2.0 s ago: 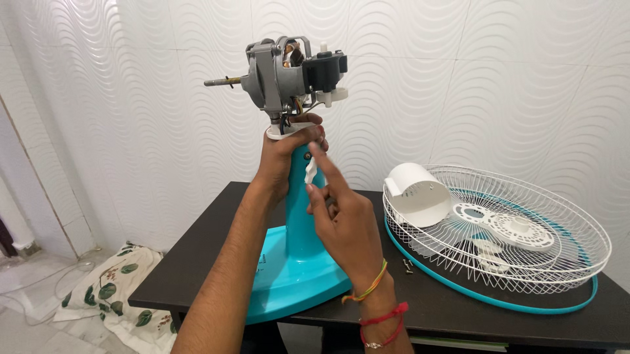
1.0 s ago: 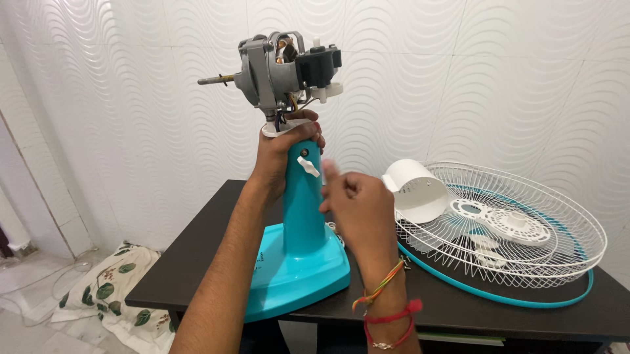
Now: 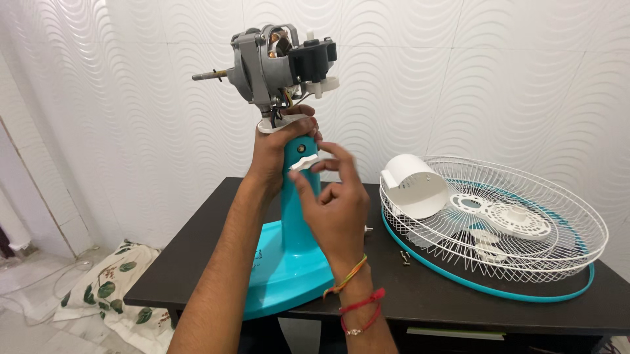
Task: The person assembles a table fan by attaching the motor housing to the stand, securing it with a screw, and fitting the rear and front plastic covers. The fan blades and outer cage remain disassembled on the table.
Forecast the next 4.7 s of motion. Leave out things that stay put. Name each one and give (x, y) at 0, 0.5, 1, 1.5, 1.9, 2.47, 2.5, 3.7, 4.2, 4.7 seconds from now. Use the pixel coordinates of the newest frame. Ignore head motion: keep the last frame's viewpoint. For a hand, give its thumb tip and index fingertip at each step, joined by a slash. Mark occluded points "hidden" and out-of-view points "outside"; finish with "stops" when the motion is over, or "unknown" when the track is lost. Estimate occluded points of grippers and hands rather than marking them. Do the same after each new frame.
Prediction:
white wing knob: (304, 163) (308, 162) (303, 165) (307, 163) (305, 163) (306, 162) (306, 162) (308, 145) stops
left hand: (309, 124)/(312, 112) (311, 128)/(314, 114) (310, 128)/(314, 115) (310, 126)/(313, 114) (308, 127)/(312, 113) (309, 125)/(313, 113) (309, 125)/(313, 113) (309, 118)/(309, 109) (294, 108)/(285, 113) (300, 114)/(284, 104)
right hand: (296, 177)/(321, 151) (296, 152)/(316, 178) (316, 150)/(297, 185) (291, 175)/(317, 157) (291, 170)/(319, 161) (293, 156)/(315, 172) (293, 156)/(315, 173) (355, 260)/(370, 255) (362, 257)/(371, 252) (359, 258)/(367, 255)

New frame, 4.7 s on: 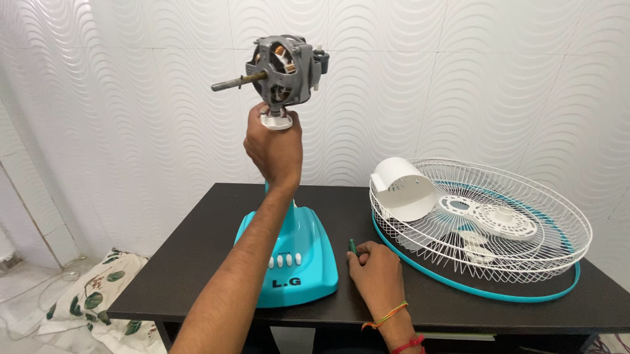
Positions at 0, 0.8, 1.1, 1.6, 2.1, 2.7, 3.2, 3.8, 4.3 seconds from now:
turquoise fan stand with motor: (283, 206) (281, 203) (279, 201) (279, 202) (280, 202) (281, 201) (316, 182) stops
white plastic motor cover: (404, 190) (404, 190) (404, 190) (404, 190) (404, 190) (404, 190) (404, 190) (404, 190) (417, 186)
left hand: (291, 114)/(274, 105) (295, 124)/(291, 116) (294, 125)/(288, 112) (298, 127)/(291, 119) (299, 128)/(291, 118) (309, 133)/(277, 102) (314, 161)/(297, 145) (388, 183)/(379, 165) (398, 193)/(388, 166)
right hand: (349, 256)/(357, 253) (319, 134)/(348, 132) (260, 54)/(278, 80) (279, 66)/(272, 72) (282, 65)/(274, 74) (343, 42)/(339, 48) (456, 144)/(437, 150) (433, 198)/(443, 195) (425, 202)/(432, 196)

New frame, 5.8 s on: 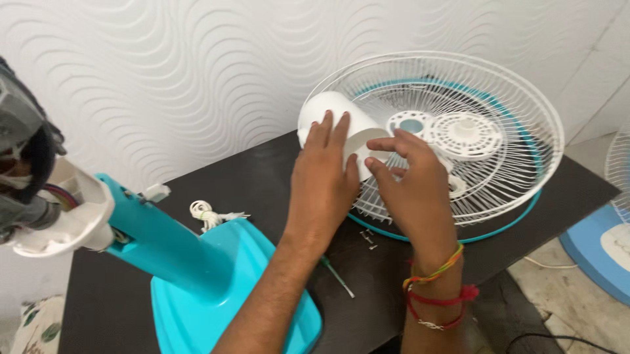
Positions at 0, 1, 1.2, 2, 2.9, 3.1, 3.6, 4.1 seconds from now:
white plastic motor cover: (345, 133) (356, 132) (362, 129) (350, 99) (325, 148) (320, 164) (338, 217) (353, 230)
left hand: (352, 157)/(343, 113) (343, 170)/(344, 127) (336, 173)/(343, 125) (318, 160)/(294, 111) (327, 157)/(312, 117) (332, 152)/(317, 117) (341, 162)/(322, 131) (339, 159)/(329, 134)
right hand: (369, 159)/(371, 139) (366, 188)/(392, 160) (367, 191)/(394, 155) (355, 169)/(385, 116) (338, 184)/(401, 125) (334, 189)/(397, 128) (354, 199)/(406, 151) (353, 213)/(380, 175)

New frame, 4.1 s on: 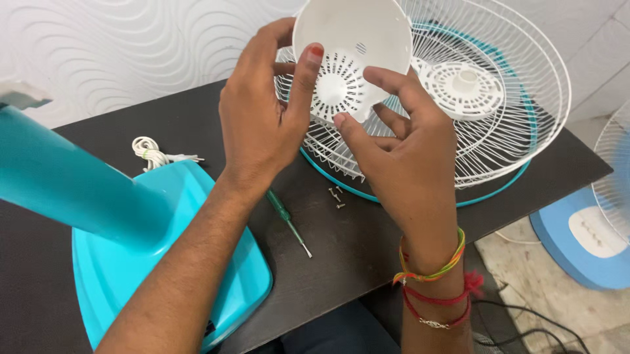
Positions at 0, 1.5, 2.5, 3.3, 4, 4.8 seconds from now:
white plastic motor cover: (349, 57) outside hidden hidden hidden hidden
right hand: (340, 119)/(366, 71) (383, 22)/outside unknown

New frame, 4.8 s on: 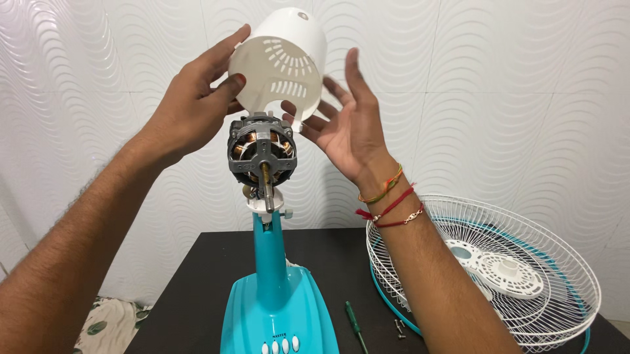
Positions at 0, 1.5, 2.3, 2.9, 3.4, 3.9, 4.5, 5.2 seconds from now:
white plastic motor cover: (280, 67) (345, 108) (343, 122) (338, 125) (316, 126) (297, 132) (276, 143) (250, 146)
left hand: (240, 79)/(244, 28) (281, 204)/(261, 191) (268, 199)/(256, 191) (256, 204)/(253, 191) (257, 206)/(251, 197) (258, 206)/(253, 187) (274, 213)/(240, 167) (253, 206)/(221, 170)
right hand: (347, 62)/(322, 79) (373, 104)/(353, 109) (368, 120)/(352, 124) (363, 125)/(348, 134) (341, 121)/(327, 135) (323, 128)/(304, 142) (307, 139)/(290, 149) (286, 147)/(281, 150)

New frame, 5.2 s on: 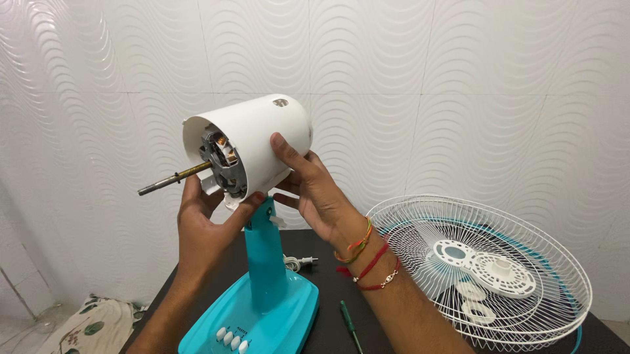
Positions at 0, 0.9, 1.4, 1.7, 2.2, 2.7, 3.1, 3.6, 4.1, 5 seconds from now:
white plastic motor cover: (251, 146) (237, 158) (238, 166) stops
left hand: (254, 204)/(224, 169) (261, 225)/(208, 188) (263, 242)/(209, 200) (266, 254)/(224, 212) (283, 261)/(272, 237) (283, 262)/(284, 251) (285, 255)/(282, 252) (286, 247)/(279, 253) (287, 245)/(278, 248) (282, 245)/(272, 245)
right hand: (284, 146)/(282, 151) (287, 153)/(267, 161) (286, 216)/(296, 197) (276, 254)/(299, 224) (262, 300)/(289, 258) (264, 302)/(287, 260) (271, 296)/(286, 256) (276, 288)/(286, 259) (275, 296)/(284, 265) (276, 288)/(278, 269)

